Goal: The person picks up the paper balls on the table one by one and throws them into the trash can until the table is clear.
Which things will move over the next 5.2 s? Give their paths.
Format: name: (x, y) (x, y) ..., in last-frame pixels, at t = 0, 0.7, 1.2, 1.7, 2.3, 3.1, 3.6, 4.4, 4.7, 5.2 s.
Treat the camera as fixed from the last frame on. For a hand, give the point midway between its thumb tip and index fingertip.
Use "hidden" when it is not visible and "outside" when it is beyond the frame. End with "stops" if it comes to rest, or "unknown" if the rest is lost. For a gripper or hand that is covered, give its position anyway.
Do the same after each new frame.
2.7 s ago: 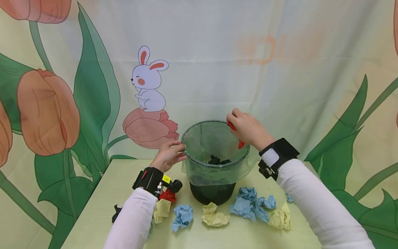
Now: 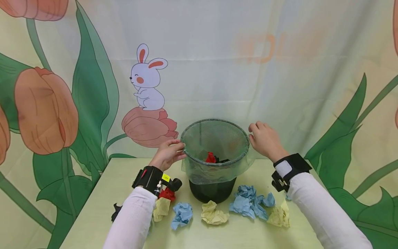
yellow crumpled paper ball: (279, 216) (279, 216) (279, 216) (279, 216) (279, 216) (278, 217) (278, 217) (277, 214) (277, 204) (274, 191)
right hand: (240, 133) (247, 152) (246, 163) (248, 172) (259, 186) (262, 204) (264, 208) (264, 204) (265, 197) (260, 185)

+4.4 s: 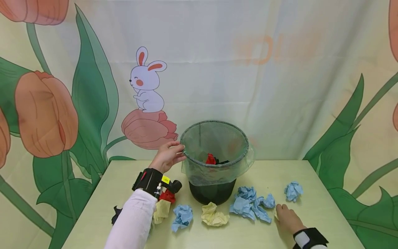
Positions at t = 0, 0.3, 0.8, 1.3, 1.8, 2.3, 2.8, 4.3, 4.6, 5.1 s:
yellow crumpled paper ball: (277, 215) (277, 205) (273, 192) (271, 176) (268, 164) (262, 153) (256, 142) (225, 136) stops
right hand: (264, 204) (264, 198) (260, 186) (258, 171) (256, 160) (251, 150) (246, 141) (217, 136) (215, 137) (214, 137)

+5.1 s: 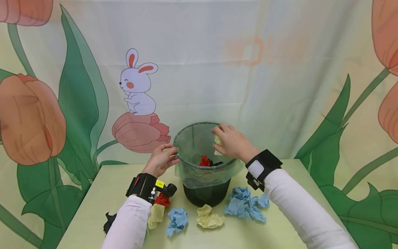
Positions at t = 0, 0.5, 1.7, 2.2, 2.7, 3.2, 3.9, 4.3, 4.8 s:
right hand: (207, 138) (208, 138) (234, 134) (240, 143) (240, 159) (236, 177) (238, 195) (240, 198) (243, 202)

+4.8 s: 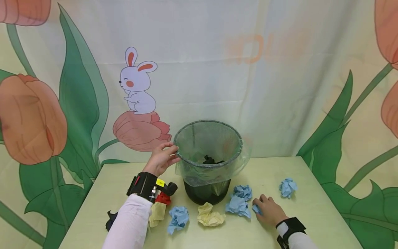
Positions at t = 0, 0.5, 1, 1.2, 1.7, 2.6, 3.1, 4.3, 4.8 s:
blue crumpled paper ball: (257, 209) (257, 209) (255, 198) (255, 192) (257, 174) (253, 152) (250, 141) (230, 128) (220, 132)
right hand: (244, 200) (245, 200) (244, 189) (244, 185) (246, 168) (242, 150) (240, 139) (220, 128) (211, 132)

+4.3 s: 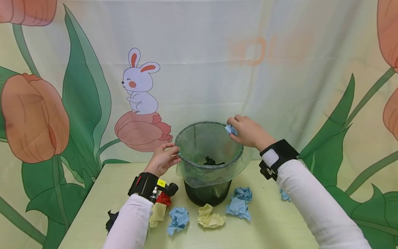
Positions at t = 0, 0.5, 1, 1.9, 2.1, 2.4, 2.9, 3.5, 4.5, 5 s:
blue crumpled paper ball: (231, 129) (221, 134) (220, 136) (222, 162) stops
right hand: (221, 129) (212, 133) (209, 135) (225, 130) (232, 131) (240, 134) (249, 144) (258, 161) (270, 183) (264, 192)

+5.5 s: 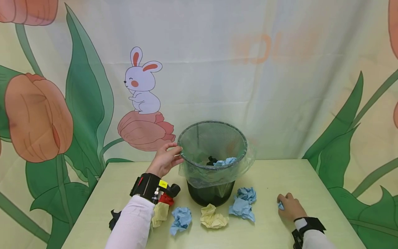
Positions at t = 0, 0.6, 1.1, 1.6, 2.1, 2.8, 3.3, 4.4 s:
blue crumpled paper ball: (281, 205) (279, 208) (279, 196) (279, 182) (274, 163) (264, 148) (254, 138) (233, 134)
right hand: (266, 196) (265, 199) (266, 188) (265, 175) (261, 159) (251, 145) (242, 137) (221, 133)

